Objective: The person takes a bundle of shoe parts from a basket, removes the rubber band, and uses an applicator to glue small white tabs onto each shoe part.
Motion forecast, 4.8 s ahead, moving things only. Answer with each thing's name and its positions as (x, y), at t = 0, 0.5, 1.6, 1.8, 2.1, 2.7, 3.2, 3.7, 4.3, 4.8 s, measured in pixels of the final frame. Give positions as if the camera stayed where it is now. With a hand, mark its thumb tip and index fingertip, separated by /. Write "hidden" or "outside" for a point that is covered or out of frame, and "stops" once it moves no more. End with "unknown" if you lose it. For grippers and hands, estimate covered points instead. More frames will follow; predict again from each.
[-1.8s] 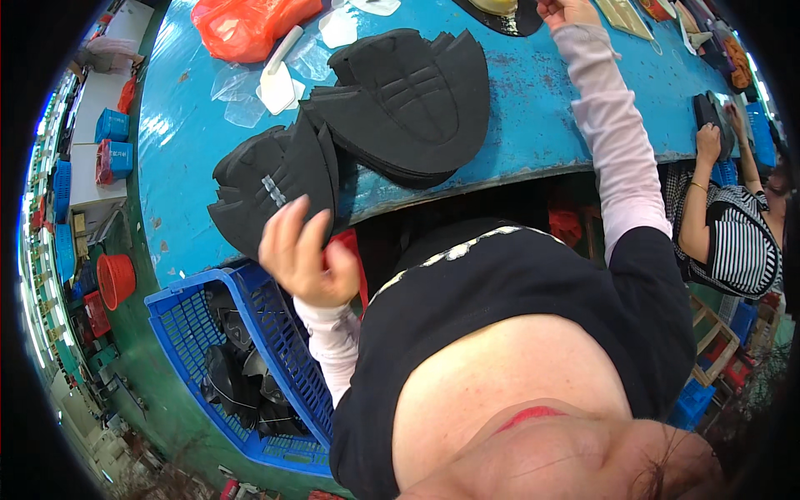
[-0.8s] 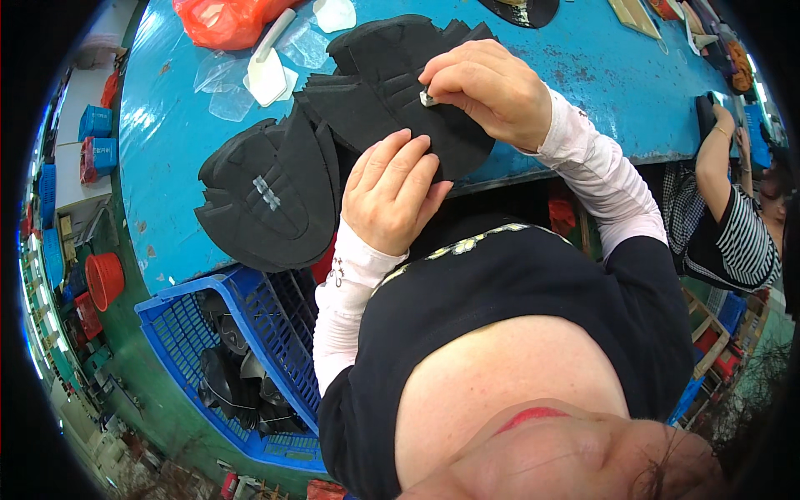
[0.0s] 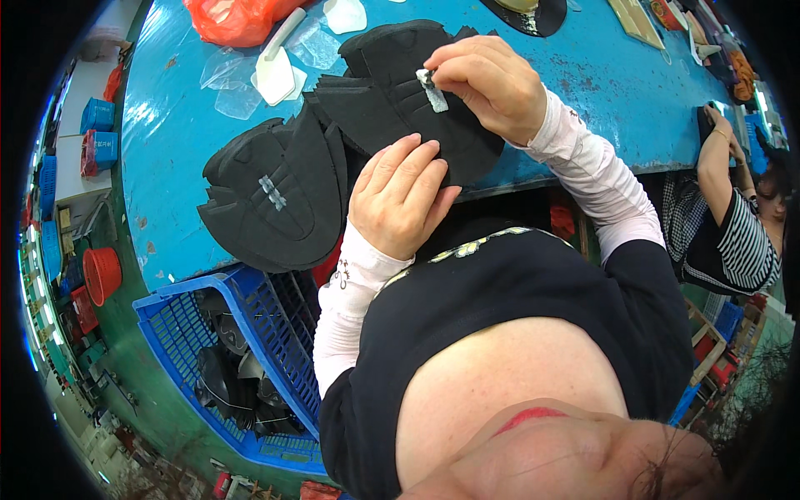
metal clip glue applicator with white tip: (428, 77) (479, 79) (433, 88) (426, 71) (426, 62) (445, 109) (463, 78) (435, 65) (486, 50) (446, 93)
black shoe upper piece: hidden hidden (420, 93) (420, 93) (420, 93) (420, 93) (420, 93) (426, 91) (260, 184) (254, 200)
left hand: (446, 187)/(440, 165) (431, 180)/(436, 160) (433, 185)/(431, 165) (435, 185)/(432, 166) (435, 186)/(431, 168) (435, 183)/(431, 164) (441, 179)/(436, 165) (436, 176)/(444, 162) (280, 253)/(272, 247) (438, 185)/(439, 159)
right hand: (443, 84)/(442, 77) (504, 85)/(507, 73) (440, 86)/(438, 80) (433, 72)/(432, 65) (441, 66)/(441, 58) (459, 120)/(461, 114) (485, 88)/(491, 81) (458, 66)/(453, 55) (528, 51)/(527, 35) (466, 87)/(463, 81)

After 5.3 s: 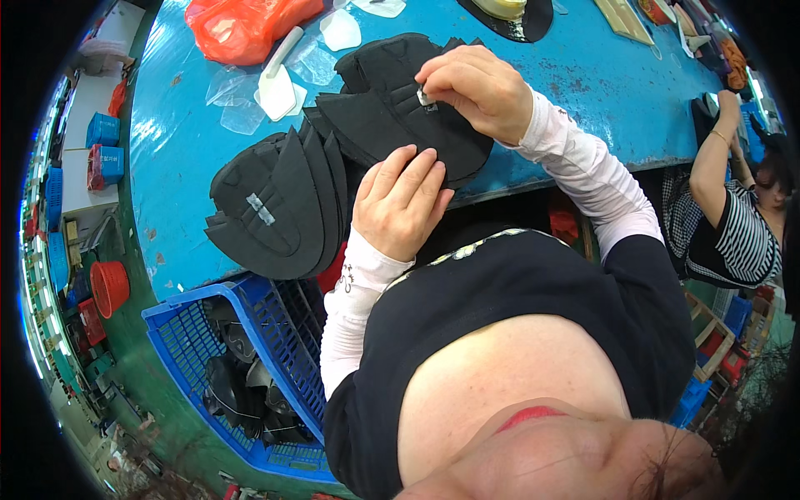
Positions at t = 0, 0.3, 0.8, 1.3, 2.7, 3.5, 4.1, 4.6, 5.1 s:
metal clip glue applicator with white tip: (425, 95) (414, 77) (426, 98) (435, 79) (466, 75) outside (472, 45) (431, 115) (420, 86)
black shoe upper piece: (411, 102) (411, 102) (411, 102) (411, 102) (411, 102) (411, 107) (258, 201) stops
left hand: (440, 190)/(440, 166) (440, 191)/(438, 168) (440, 190)/(438, 167) (440, 189)/(439, 165) (441, 188)/(441, 168) (391, 188)/(399, 175) (335, 243)/(336, 212) (435, 193)/(433, 172) (437, 193)/(434, 172)
right hand: (433, 96)/(432, 89) (422, 77)/(423, 69) (435, 102)/(437, 96) (460, 80)/(455, 73) (485, 88)/(484, 79) outside (490, 28)/(487, 21) (443, 115)/(441, 109) (437, 83)/(432, 78)

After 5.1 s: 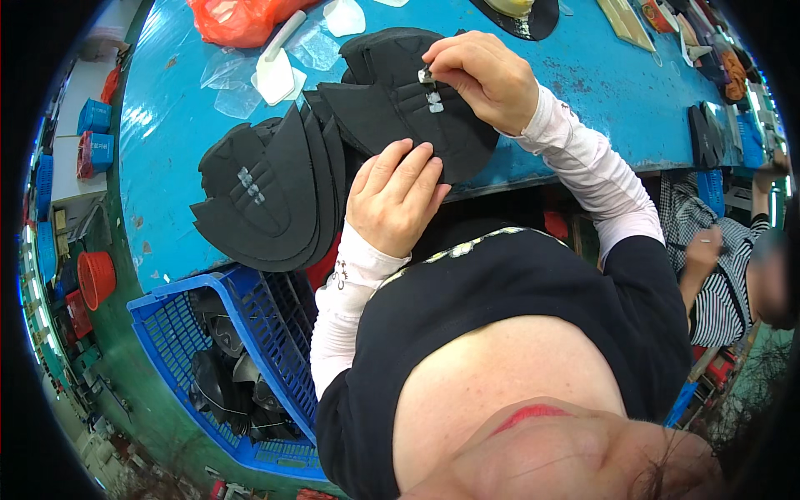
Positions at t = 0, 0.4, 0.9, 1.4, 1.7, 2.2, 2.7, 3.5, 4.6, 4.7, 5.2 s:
metal clip glue applicator with white tip: (426, 75) (428, 86) (463, 87) (431, 90) (480, 74) (461, 78) (434, 99) (419, 62) (427, 65) (424, 69) (497, 64)
black shoe upper piece: (416, 99) (416, 99) (416, 99) (416, 99) (420, 94) (251, 200) stops
left hand: (436, 185)/(436, 163) (437, 185)/(436, 163) (438, 185)/(437, 163) (436, 177)/(439, 161) (419, 171)/(427, 162) (282, 277)/(276, 254) (440, 180)/(440, 158) (438, 182)/(441, 159) stops
right hand: (443, 73)/(440, 68) (440, 92)/(442, 84) (478, 96)/(478, 84) (443, 96)/(444, 89) (505, 77)/(509, 68) (483, 74)/(482, 62) (446, 91)/(441, 84) (430, 64)/(430, 57) (446, 74)/(448, 68) (439, 71)/(439, 67) (521, 68)/(524, 57)

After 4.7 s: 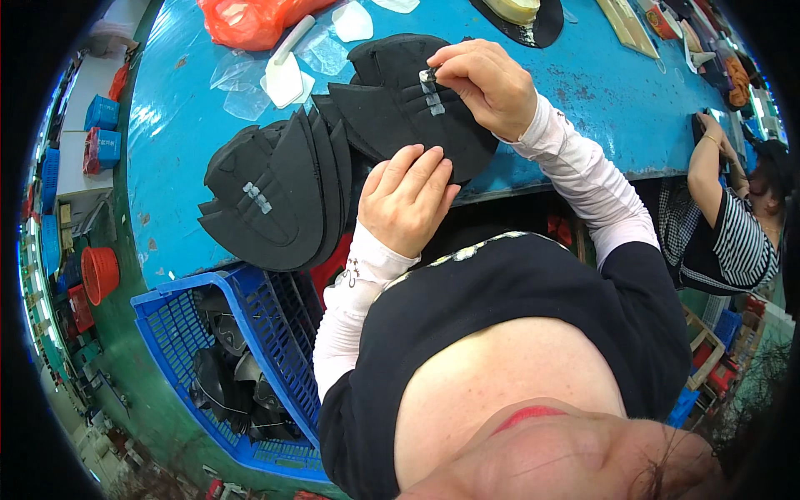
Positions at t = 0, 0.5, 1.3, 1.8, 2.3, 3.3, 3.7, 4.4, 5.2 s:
metal clip glue applicator with white tip: (429, 76) (499, 71) outside outside (266, 195) (260, 204) (234, 175) outside (492, 34)
black shoe upper piece: (422, 99) (422, 99) (263, 195) (260, 196) stops
left hand: (447, 185)/(446, 165) (442, 182)/(450, 163) (294, 256)/(290, 248) (302, 255)/(295, 248) (314, 249)/(305, 237) (316, 248)/(307, 237) (315, 254)/(307, 242) (453, 195)/(439, 163) (445, 187)/(438, 166)
right hand: (443, 78)/(444, 74) (523, 75)/(526, 65) outside outside (262, 178)/(256, 172) (263, 189)/(253, 187) (241, 146)/(225, 153) outside outside

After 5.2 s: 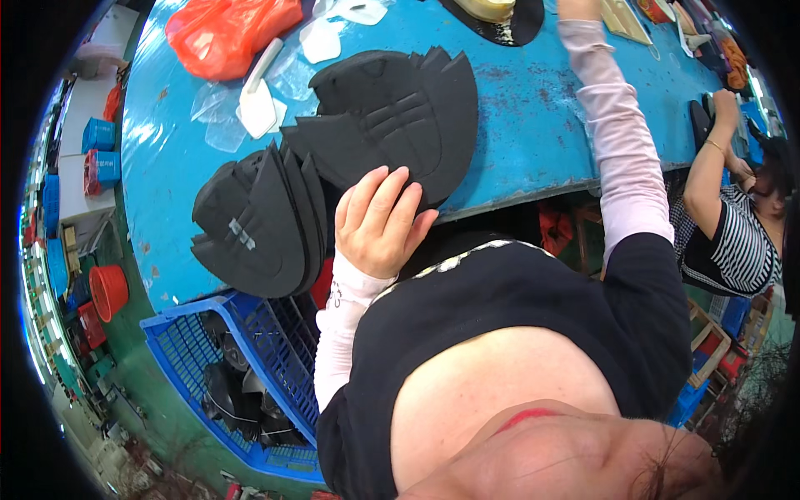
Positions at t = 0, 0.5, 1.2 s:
metal clip glue applicator with white tip: (462, 41) (411, 125) (397, 107)
right hand: outside (432, 122)/(429, 116) (408, 105)/(404, 99)

